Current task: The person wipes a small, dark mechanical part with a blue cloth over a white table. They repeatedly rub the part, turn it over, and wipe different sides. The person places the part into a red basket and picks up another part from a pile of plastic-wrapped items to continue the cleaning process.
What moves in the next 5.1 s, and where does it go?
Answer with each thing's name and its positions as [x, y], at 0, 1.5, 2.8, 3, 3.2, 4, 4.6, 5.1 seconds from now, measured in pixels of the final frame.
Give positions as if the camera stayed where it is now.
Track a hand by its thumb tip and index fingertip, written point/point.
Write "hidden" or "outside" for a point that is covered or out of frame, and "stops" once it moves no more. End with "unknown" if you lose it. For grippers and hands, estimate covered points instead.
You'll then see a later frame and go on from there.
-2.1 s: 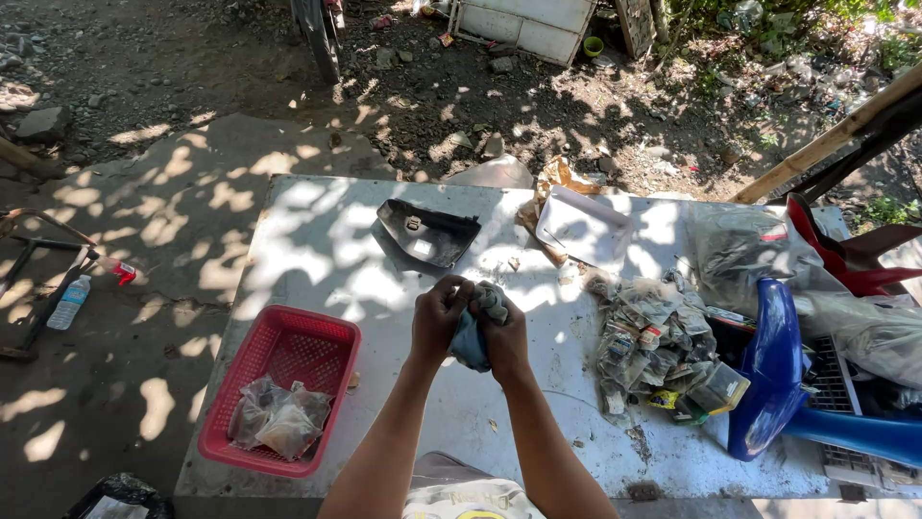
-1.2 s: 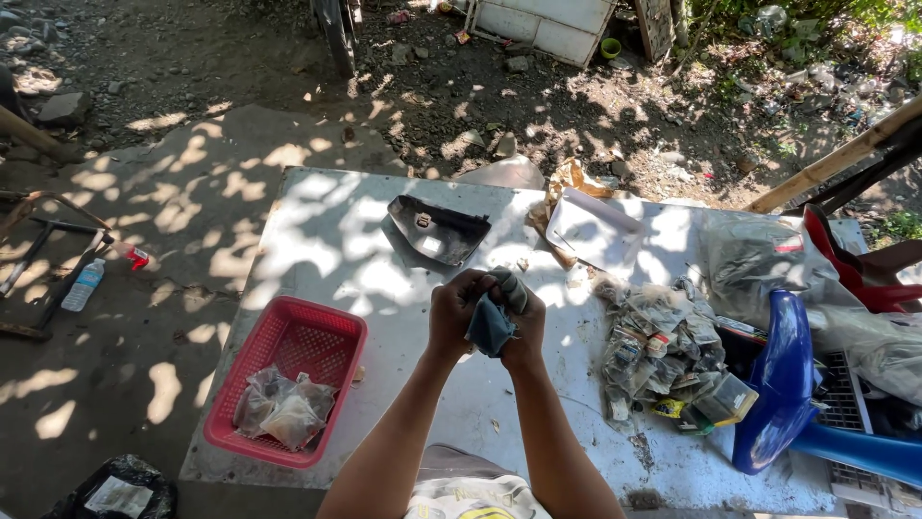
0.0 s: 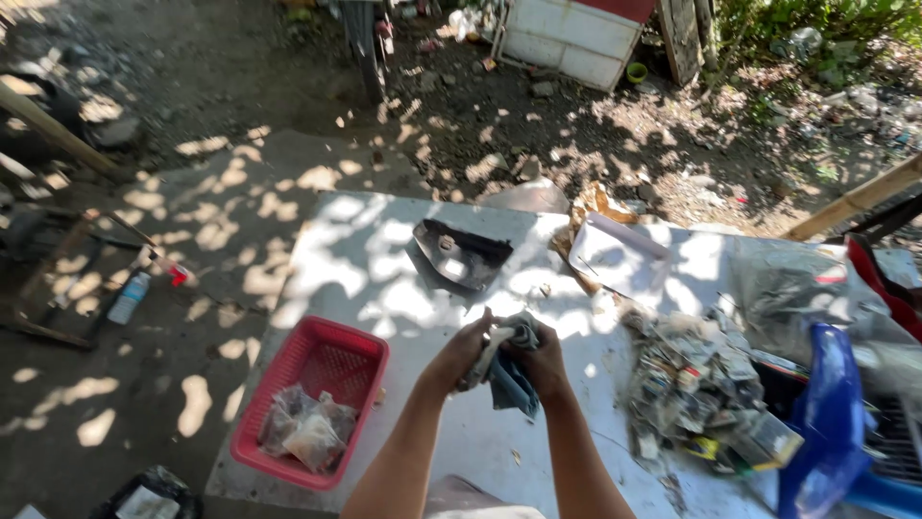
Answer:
blue cloth: [511, 368] [515, 341] [501, 355] [510, 347] [524, 347] [518, 359] [495, 358] [508, 355]
dark part in plastic packet with white label: [481, 358] [483, 370] [486, 324] [484, 333] [483, 345] [465, 387] [480, 355] [480, 335]
left hand: [491, 304]/[508, 322] [487, 321]/[498, 322] [497, 326]/[503, 331] [492, 316]/[505, 326] [465, 307]/[482, 316] [477, 338]/[500, 372] [493, 353]/[489, 371] [500, 337]/[494, 364]
right hand: [486, 343]/[498, 328] [485, 327]/[498, 309] [486, 366]/[506, 325] [478, 362]/[498, 317] [476, 363]/[495, 314] [497, 369]/[521, 307] [490, 344]/[494, 331] [525, 325]/[519, 330]

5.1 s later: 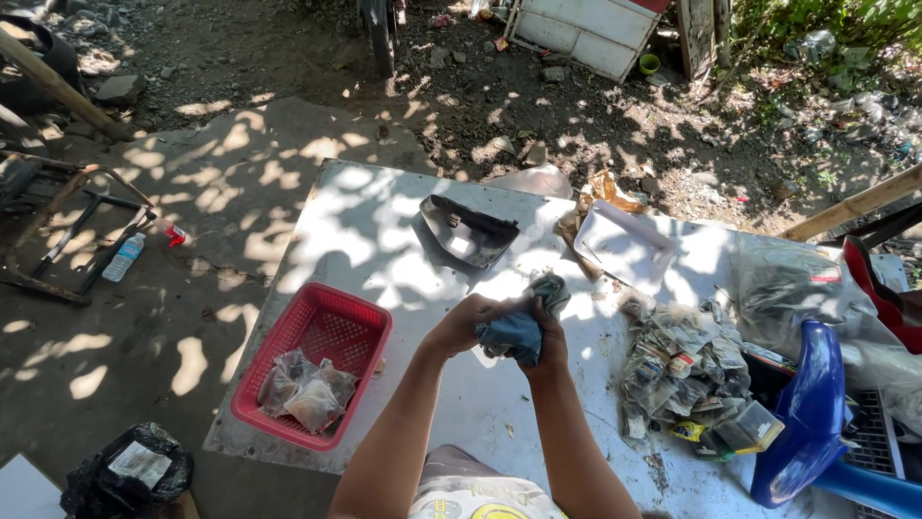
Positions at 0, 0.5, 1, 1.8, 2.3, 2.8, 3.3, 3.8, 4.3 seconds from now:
blue cloth: [519, 324] [495, 330] [531, 324] [508, 348] [469, 356] [418, 359] [375, 373] [368, 384] [358, 418]
dark part in plastic packet with white label: [493, 303] [495, 284] [502, 304] [456, 306] [451, 309] [405, 316] [372, 345] [335, 375] [324, 380]
left hand: [515, 305]/[507, 331] [514, 297]/[515, 299] [492, 301]/[509, 303] [435, 294]/[456, 316] [481, 317]/[435, 284] [385, 310]/[398, 339] [362, 341]/[362, 364] [329, 371]/[323, 374] [308, 374]/[310, 387]
right hand: [537, 296]/[532, 301] [527, 306]/[518, 311] [532, 295]/[539, 301] [494, 313]/[508, 308] [457, 315]/[454, 303] [411, 322]/[427, 314] [348, 347]/[380, 339] [353, 366]/[366, 382] [346, 386]/[363, 372]

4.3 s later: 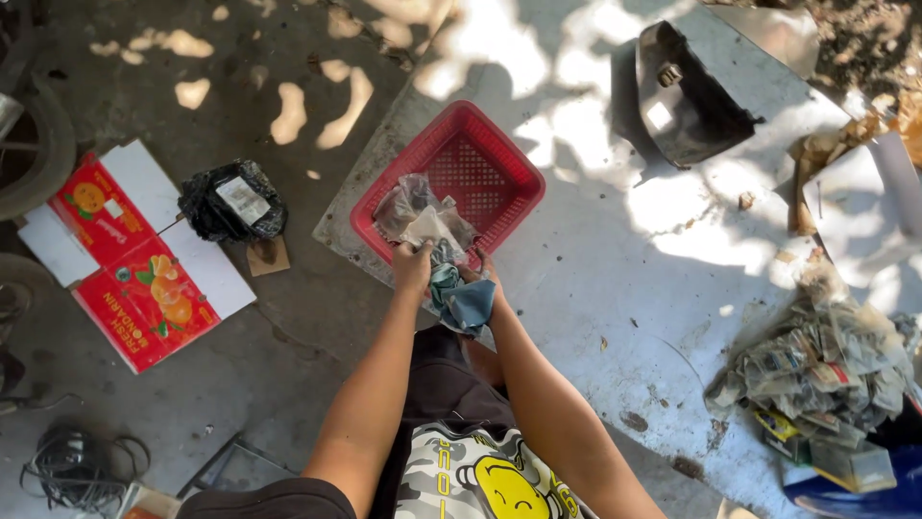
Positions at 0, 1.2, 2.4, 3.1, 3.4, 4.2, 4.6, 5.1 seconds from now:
blue cloth: [461, 297] [518, 310] [719, 382] [752, 391] [788, 393] [719, 318] [772, 314] [771, 329]
small dark part in clear packet with tan strip: hidden hidden [779, 337] [804, 358] [820, 340] [758, 271] [771, 260] [796, 289]
left hand: [427, 243]/[426, 256] [507, 254]/[507, 258] [744, 337]/[743, 322] [794, 350]/[787, 345] [808, 349]/[808, 346] [741, 280]/[742, 283] [752, 277]/[739, 284] [782, 296]/[769, 307]
right hand: [459, 263]/[476, 247] [535, 265]/[520, 264] [745, 357]/[763, 358] [783, 369]/[787, 359] [825, 357]/[811, 350] [783, 318]/[766, 305] [840, 320]/[853, 292] [839, 298]/[796, 308]

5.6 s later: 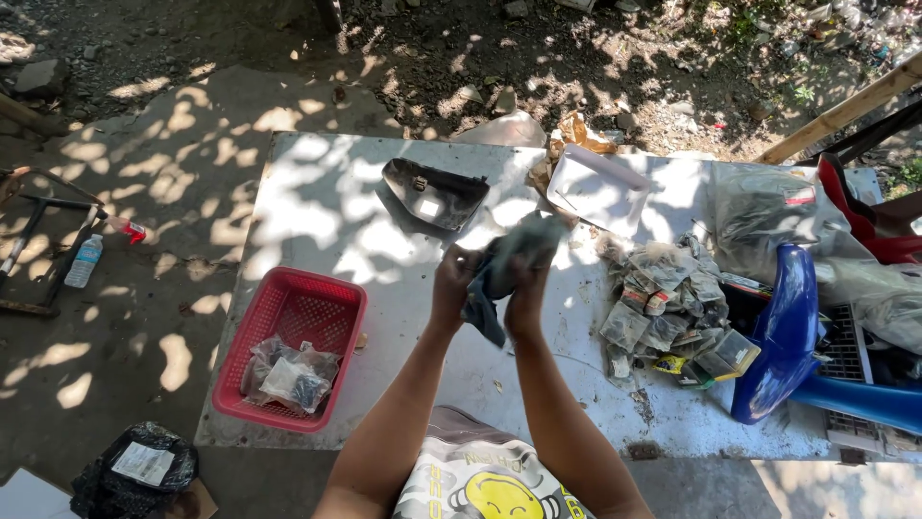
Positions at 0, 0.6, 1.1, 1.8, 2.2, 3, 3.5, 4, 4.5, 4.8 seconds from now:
blue cloth: [504, 270] [563, 272] [526, 288] [504, 284] [520, 301] [497, 297] [489, 304] [490, 308] [523, 290] [481, 305]
small dark part in clear packet with tan strip: [497, 258] [507, 260] [511, 247] [486, 248] [480, 247] [470, 245] [470, 259] [462, 262] [453, 266] [452, 253]
left hand: [479, 253]/[477, 264] [484, 252]/[490, 258] [492, 258]/[506, 248] [492, 247]/[505, 252] [507, 263]/[516, 272] [451, 252]/[473, 261] [451, 253]/[470, 271] [464, 258]/[487, 267] [447, 248]/[445, 264] [458, 266]/[465, 276]
right hand: [512, 251]/[542, 227] [526, 243]/[553, 247] [518, 253]/[548, 243] [483, 282]/[521, 242] [532, 272]/[534, 289] [487, 281]/[496, 281] [480, 283]/[494, 272] [483, 286]/[486, 283] [528, 267]/[521, 261] [473, 295]/[482, 287]

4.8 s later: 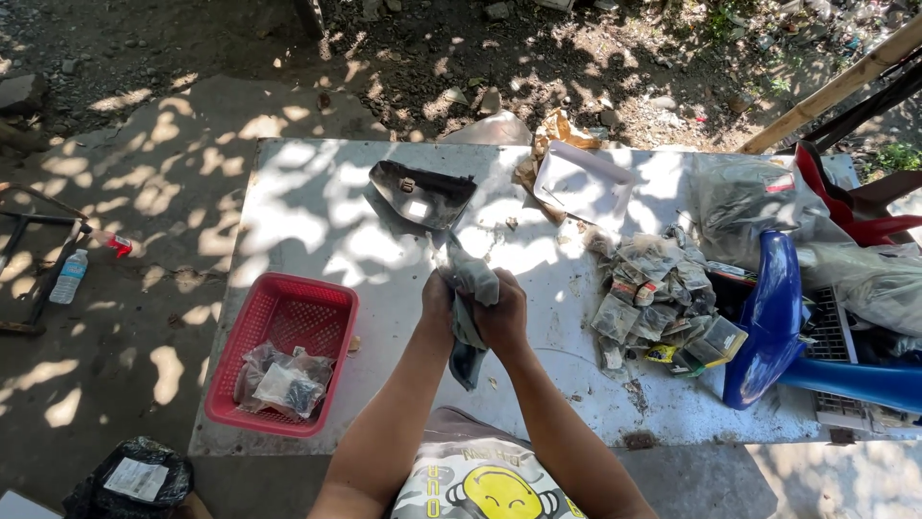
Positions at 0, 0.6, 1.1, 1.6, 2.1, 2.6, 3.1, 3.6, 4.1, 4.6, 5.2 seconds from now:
blue cloth: [468, 300] [491, 270] [477, 288] [490, 296] [502, 277] [519, 263] [496, 301] [465, 326] [454, 365] [464, 374] [538, 378]
small dark part in clear packet with tan strip: [439, 251] [439, 253] [457, 247] [449, 275] [475, 255] [478, 246] [455, 257] [428, 269] [425, 312] [445, 313] [511, 340]
left hand: [446, 263]/[453, 273] [421, 251]/[439, 259] [446, 238]/[459, 249] [424, 244]/[453, 257] [458, 239]/[485, 240] [471, 245]/[488, 243] [493, 259]/[496, 259] [439, 260]/[438, 296] [429, 298]/[423, 336] [452, 307]/[441, 305] [533, 336]/[525, 325]
right hand: [460, 291]/[468, 282] [480, 281]/[499, 252] [477, 276]/[478, 284] [514, 262]/[501, 261] [484, 269]/[507, 262] [512, 275]/[522, 257] [518, 267]/[512, 265] [459, 281]/[468, 306] [460, 330]/[460, 319] [468, 313]/[450, 322] [541, 322]/[552, 363]

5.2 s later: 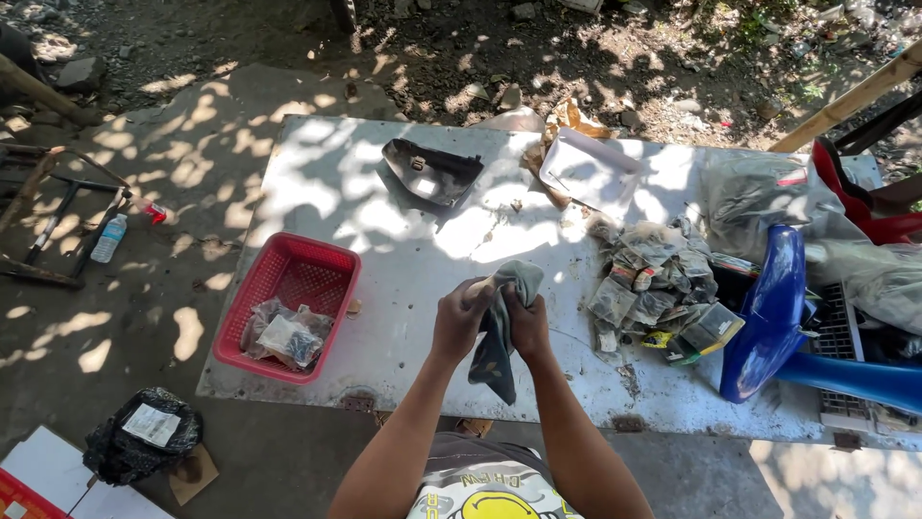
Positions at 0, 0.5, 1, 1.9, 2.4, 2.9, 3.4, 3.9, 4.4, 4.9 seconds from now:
blue cloth: [501, 329] [515, 339] [516, 353] [398, 357] [317, 360] [322, 347] [333, 290] [462, 322] [567, 343] [588, 328]
small dark part in clear packet with tan strip: [477, 291] [475, 307] [466, 299] [371, 290] [283, 318] [287, 315] [272, 328] [272, 328] [272, 328] hidden
left hand: [494, 285]/[493, 280] [491, 292]/[487, 310] [467, 302]/[460, 300] [343, 286]/[350, 286] [250, 324]/[250, 322] [251, 331]/[258, 334] [313, 275]/[327, 278] [460, 302]/[470, 315] [578, 307]/[567, 330] [596, 303]/[578, 302]
right hand: [507, 277]/[515, 316] [496, 310]/[503, 303] [517, 284]/[499, 313] [368, 313]/[375, 316] [287, 320]/[293, 319] [294, 319]/[302, 314] [347, 256]/[350, 258] [476, 308]/[496, 295] [596, 332]/[589, 328] [612, 306]/[619, 321]

